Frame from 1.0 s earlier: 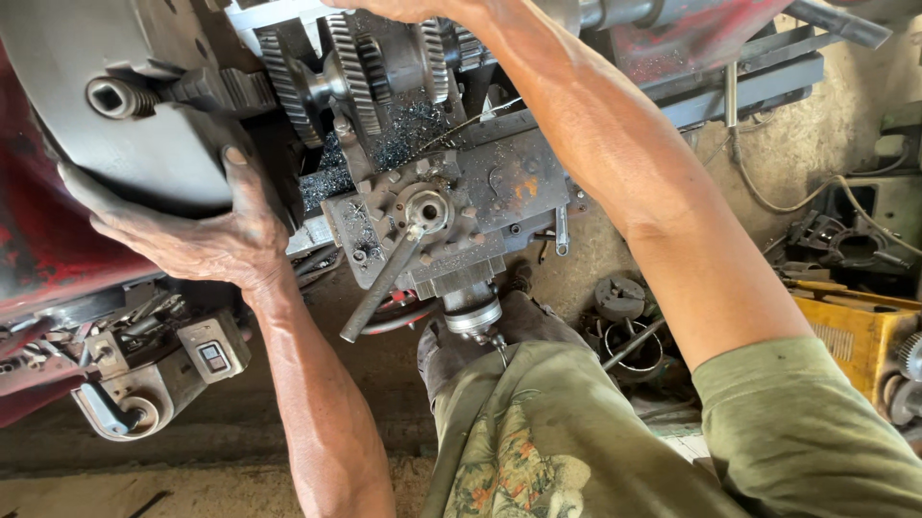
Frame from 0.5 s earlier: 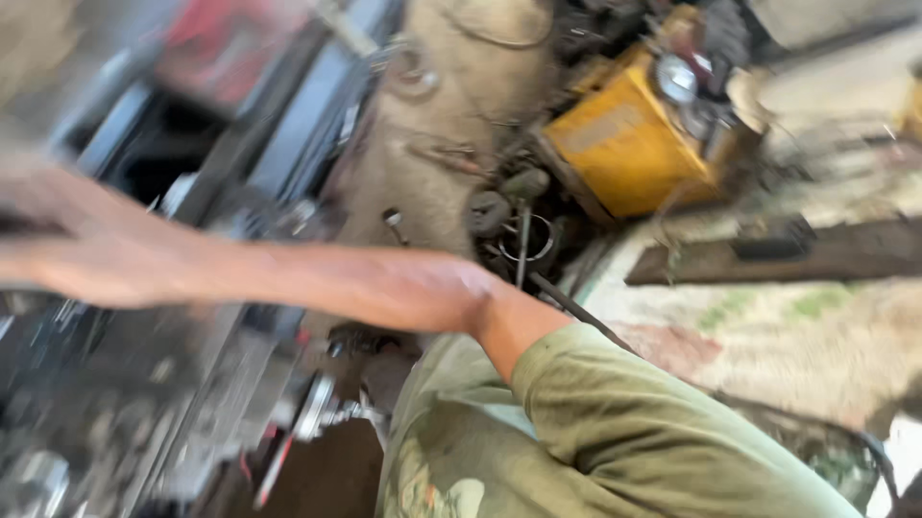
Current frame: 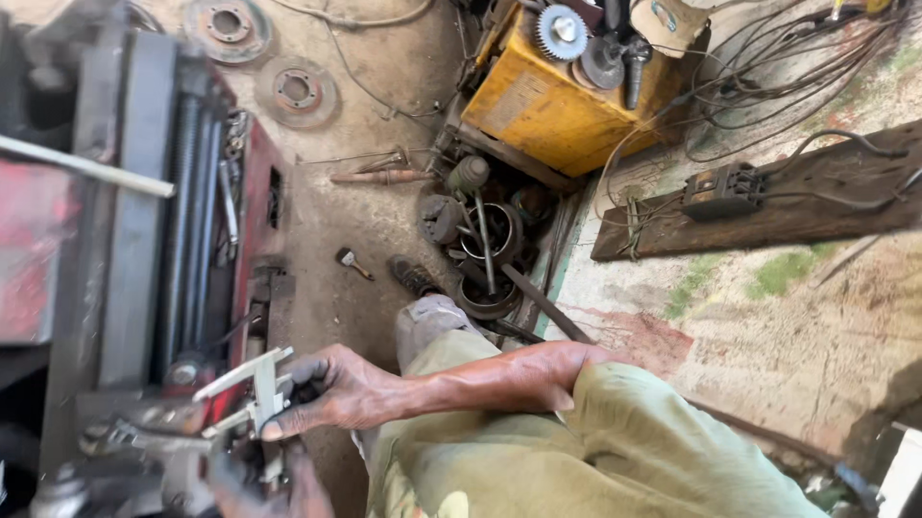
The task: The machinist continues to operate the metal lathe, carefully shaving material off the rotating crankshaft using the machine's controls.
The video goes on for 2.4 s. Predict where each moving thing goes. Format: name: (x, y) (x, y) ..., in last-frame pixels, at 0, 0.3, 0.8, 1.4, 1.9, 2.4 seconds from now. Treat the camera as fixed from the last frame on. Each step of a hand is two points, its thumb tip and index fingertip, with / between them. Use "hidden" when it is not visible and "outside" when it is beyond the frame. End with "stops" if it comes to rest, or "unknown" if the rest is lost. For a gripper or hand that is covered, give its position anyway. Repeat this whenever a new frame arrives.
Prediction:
steel vernier caliper: (267, 400) (348, 322) (352, 350) outside outside outside
shiny silver gear on a short shaft: (562, 32) (562, 32) (487, 127) (376, 267) outside outside
left hand: (293, 458)/(225, 442) (363, 359)/(342, 357) (376, 376)/(349, 374) outside outside outside
right hand: (279, 445)/(259, 429) (467, 99)/(509, 30) (457, 68)/(464, 48) (342, 291)/(332, 296) outside outside

